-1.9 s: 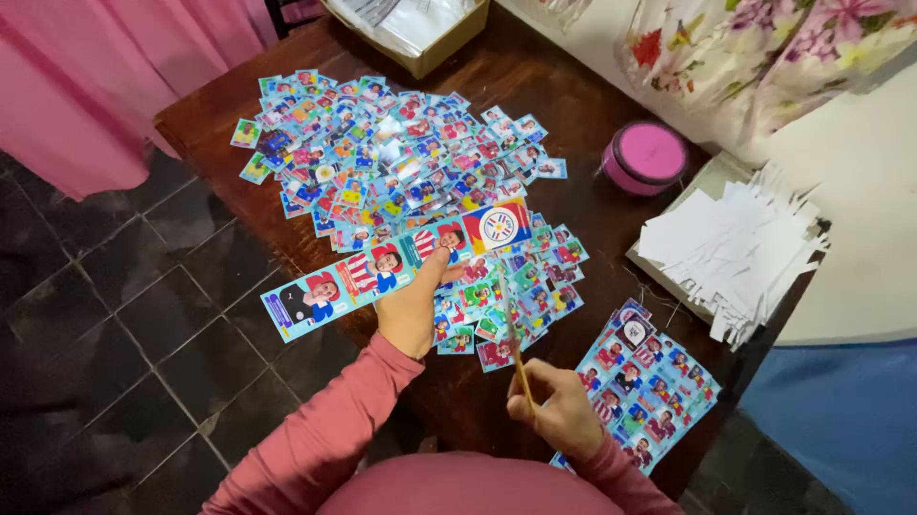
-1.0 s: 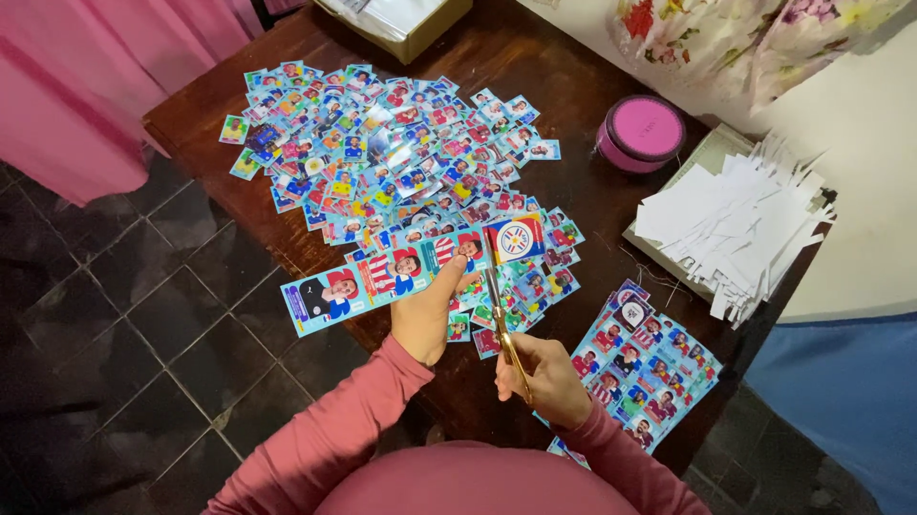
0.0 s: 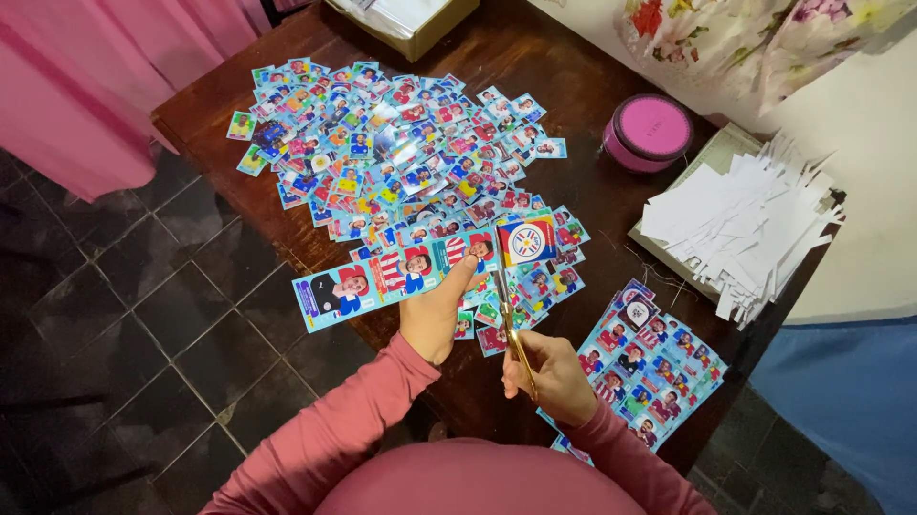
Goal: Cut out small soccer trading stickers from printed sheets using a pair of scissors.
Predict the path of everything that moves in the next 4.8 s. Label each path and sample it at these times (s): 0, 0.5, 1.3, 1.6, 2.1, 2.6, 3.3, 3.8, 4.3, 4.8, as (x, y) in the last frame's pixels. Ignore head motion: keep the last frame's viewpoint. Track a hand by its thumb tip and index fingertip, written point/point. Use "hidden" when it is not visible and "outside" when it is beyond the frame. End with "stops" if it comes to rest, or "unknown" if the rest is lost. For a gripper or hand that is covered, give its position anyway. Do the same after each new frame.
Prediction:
gold-handled scissors: (510, 323) (508, 321) (528, 310) (546, 291) (562, 260) (490, 330) (490, 337) stops
sticker strip with red-blue crest and striped players: (426, 267) (427, 268) (453, 249) (445, 262) (443, 263) (421, 229) (426, 234) (421, 235) (417, 232) (413, 231)
left hand: (470, 263)/(461, 239) (470, 262)/(461, 239) (500, 256)/(505, 257) (497, 268)/(499, 263) (461, 289)/(457, 283) (414, 264)/(409, 245) (435, 292)/(420, 261) (431, 292)/(416, 262) stops
right hand: (504, 365)/(509, 371) (502, 367)/(509, 374) (516, 335)/(522, 349) (530, 314)/(526, 322) (528, 309)/(527, 310) (484, 398)/(494, 381) (507, 418)/(496, 399) (501, 412)/(496, 397) (511, 421)/(501, 401) (509, 417)/(499, 396)

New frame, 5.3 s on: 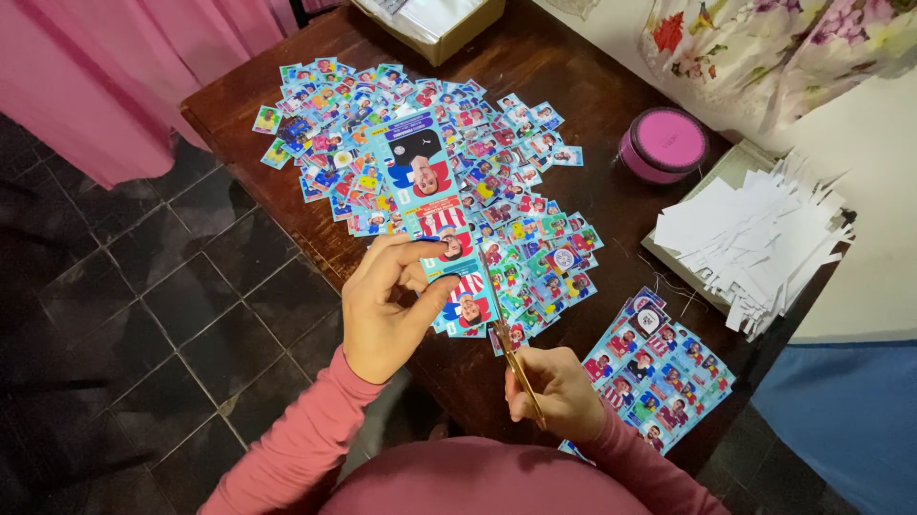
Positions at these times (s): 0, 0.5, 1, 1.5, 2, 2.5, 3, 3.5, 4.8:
gold-handled scissors: (506, 339) (505, 341) (510, 345) (514, 347) (670, 268) (735, 289) (733, 283) (812, 334) (529, 326)
sticker strip with red-blue crest and striped players: (438, 223) (437, 224) (444, 230) (456, 234) (445, 249) (391, 272) (336, 298) (332, 303) (409, 276)
left hand: (450, 282)/(438, 251) (449, 285)/(436, 253) (457, 290)/(442, 257) (467, 296)/(454, 263) (456, 308)/(446, 275) (408, 317)/(380, 259) (391, 314)/(383, 300) (381, 320)/(375, 313) (418, 281)/(411, 260)
right hand: (503, 408)/(518, 397) (500, 405)/(516, 394) (501, 404)/(515, 392) (502, 402)/(520, 393) (660, 308)/(651, 326) (711, 312)/(706, 313) (686, 320)/(759, 316) (764, 374)/(850, 379) (515, 367)/(520, 365)

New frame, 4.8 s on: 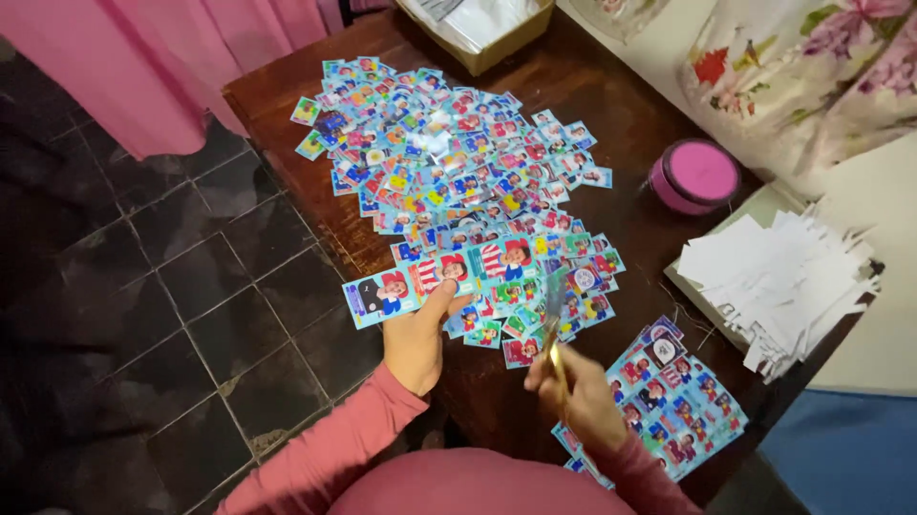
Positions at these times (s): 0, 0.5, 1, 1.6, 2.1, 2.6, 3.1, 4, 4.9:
gold-handled scissors: (552, 340) (521, 337) (520, 340) (520, 341) (542, 337) (528, 347) (512, 340) (573, 288) (611, 237)
sticker strip with red-blue crest and striped players: (441, 278) (481, 279) (480, 281) (481, 281) (495, 283) (479, 270) (498, 283) (561, 238) (578, 220)
left hand: (450, 283)/(445, 262) (486, 285)/(479, 261) (488, 290)/(482, 264) (488, 290)/(483, 266) (470, 292)/(474, 289) (456, 283)/(460, 281) (474, 295)/(481, 284) (485, 322)/(490, 320) (436, 387)/(439, 381)
right hand: (535, 380)/(538, 378) (515, 385)/(513, 384) (515, 387)/(515, 385) (511, 385)/(517, 392) (538, 362)/(537, 371) (525, 378)/(528, 386) (510, 384)/(512, 388) (568, 308)/(566, 318) (589, 262)/(623, 269)

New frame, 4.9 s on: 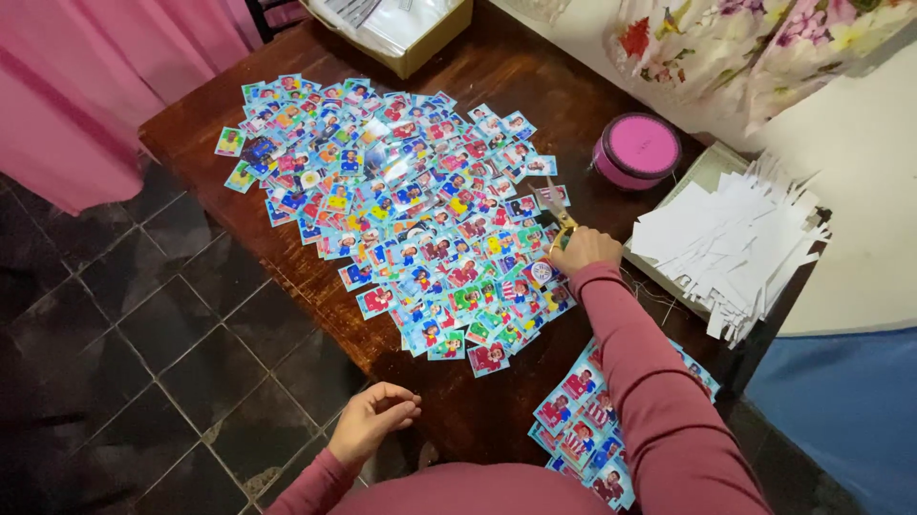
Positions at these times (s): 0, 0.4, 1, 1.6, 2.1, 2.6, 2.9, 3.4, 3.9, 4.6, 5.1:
gold-handled scissors: (565, 219) (654, 295) (632, 301) (721, 251) (520, 351) (471, 366) (470, 363) (470, 366) (472, 363) (529, 269) (527, 278)
sticker strip with dark crest and red-shirted players: (579, 383) (579, 383) (607, 371) (539, 327) (339, 343) (335, 351) (334, 360) (339, 360) (341, 360) (468, 229) (431, 231)
left hand: (407, 404)/(410, 397) (402, 408)/(407, 398) (407, 424)/(410, 409) (501, 397)/(510, 375) (415, 304)/(409, 284) (415, 315)/(401, 284) (421, 319)/(409, 287) (427, 319)/(415, 291) (428, 318)/(416, 288) (422, 237)/(420, 234) (404, 247)/(400, 242)
right hand: (546, 249)/(581, 249) (635, 332)/(665, 320) (626, 332)/(659, 322) (635, 280)/(654, 281) (502, 400)/(508, 391) (469, 428)/(479, 414) (476, 426)/(478, 409) (474, 425)/(477, 411) (471, 422)/(478, 411) (522, 289)/(523, 297) (513, 296)/(523, 307)

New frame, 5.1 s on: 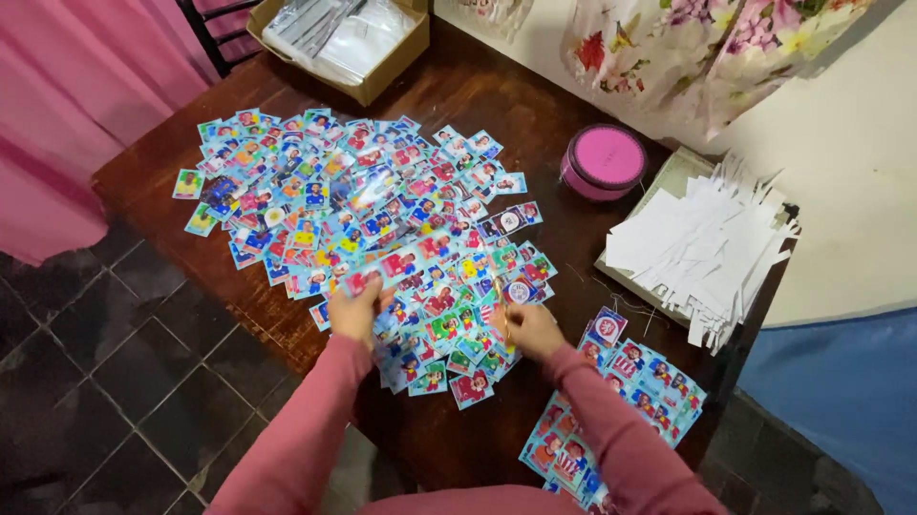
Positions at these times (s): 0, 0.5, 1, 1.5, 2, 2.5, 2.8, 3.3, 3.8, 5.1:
gold-handled scissors: (503, 300) (464, 396) (455, 411) (458, 416) (459, 407) (475, 379) (513, 308) (500, 362) (432, 399) (440, 387)
sticker strip with dark crest and red-shirted players: (401, 265) (383, 338) (398, 367) (401, 369) (401, 366) (421, 329) (449, 272) (416, 279) (389, 336) (399, 331)
left hand: (377, 280)/(373, 275) (344, 372)/(343, 358) (354, 402)/(351, 391) (355, 403)/(354, 390) (356, 399)/(354, 384) (383, 358)/(379, 342) (429, 279)/(426, 287) (392, 291)/(380, 315) (352, 357)/(357, 345) (367, 350)/(369, 339)
right hand: (491, 319)/(502, 329) (468, 463)/(476, 450) (470, 486)/(466, 463) (468, 488)/(464, 462) (463, 477)/(467, 463) (471, 421)/(478, 423) (508, 328)/(511, 335) (495, 393)/(505, 390) (444, 458)/(453, 448) (451, 441)/(462, 442)

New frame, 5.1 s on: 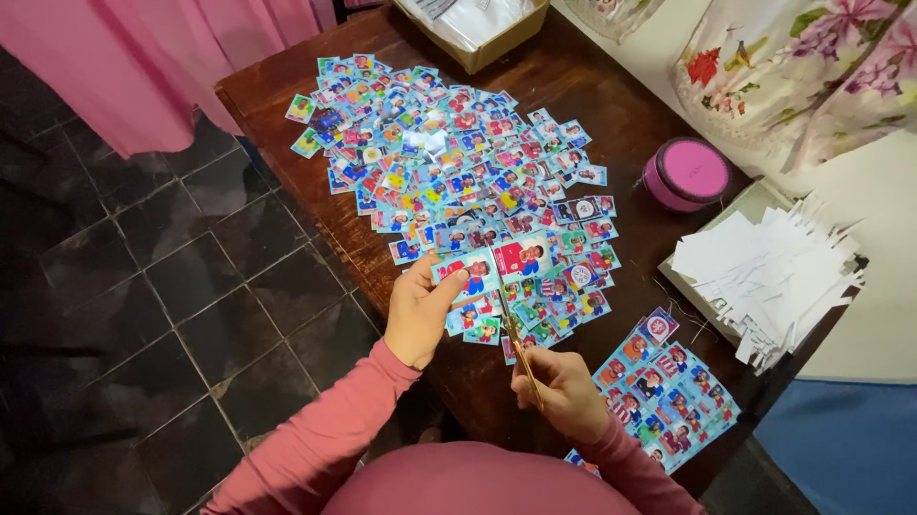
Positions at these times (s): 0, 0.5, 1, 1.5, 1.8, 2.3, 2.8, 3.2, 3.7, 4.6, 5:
gold-handled scissors: (512, 332) (572, 257) (593, 222) (634, 226) (689, 326) (677, 346) (665, 341) (732, 347) (737, 298) (518, 327) (529, 305)
sticker strip with dark crest and red-shirted players: (491, 267) (567, 205) (566, 193) hidden hidden hidden hidden hidden hidden hidden hidden
sticker strip of four players, striped shirts: (636, 396) (636, 396) (636, 396) (636, 396) (636, 396) (636, 396) (651, 433) (677, 418) (473, 332) (462, 242) (486, 236)
left hand: (461, 275)/(464, 267) (451, 330)/(451, 325) (393, 418)/(394, 412) (376, 426)/(376, 421) (365, 420)/(366, 411) (373, 446)/(371, 432) (377, 468)/(375, 449) (366, 425)/(365, 413) (470, 389)/(483, 368) (473, 250)/(489, 256) (493, 249)/(506, 256)
right hand: (513, 380)/(521, 387) (565, 265)/(560, 278) (574, 236)/(594, 250) (613, 251)/(640, 259) (660, 361)/(693, 356) (665, 385)/(701, 367) (664, 381)/(690, 359) (728, 370)/(738, 355) (632, 321)/(654, 327) (510, 370)/(514, 369) (526, 338)/(521, 347)

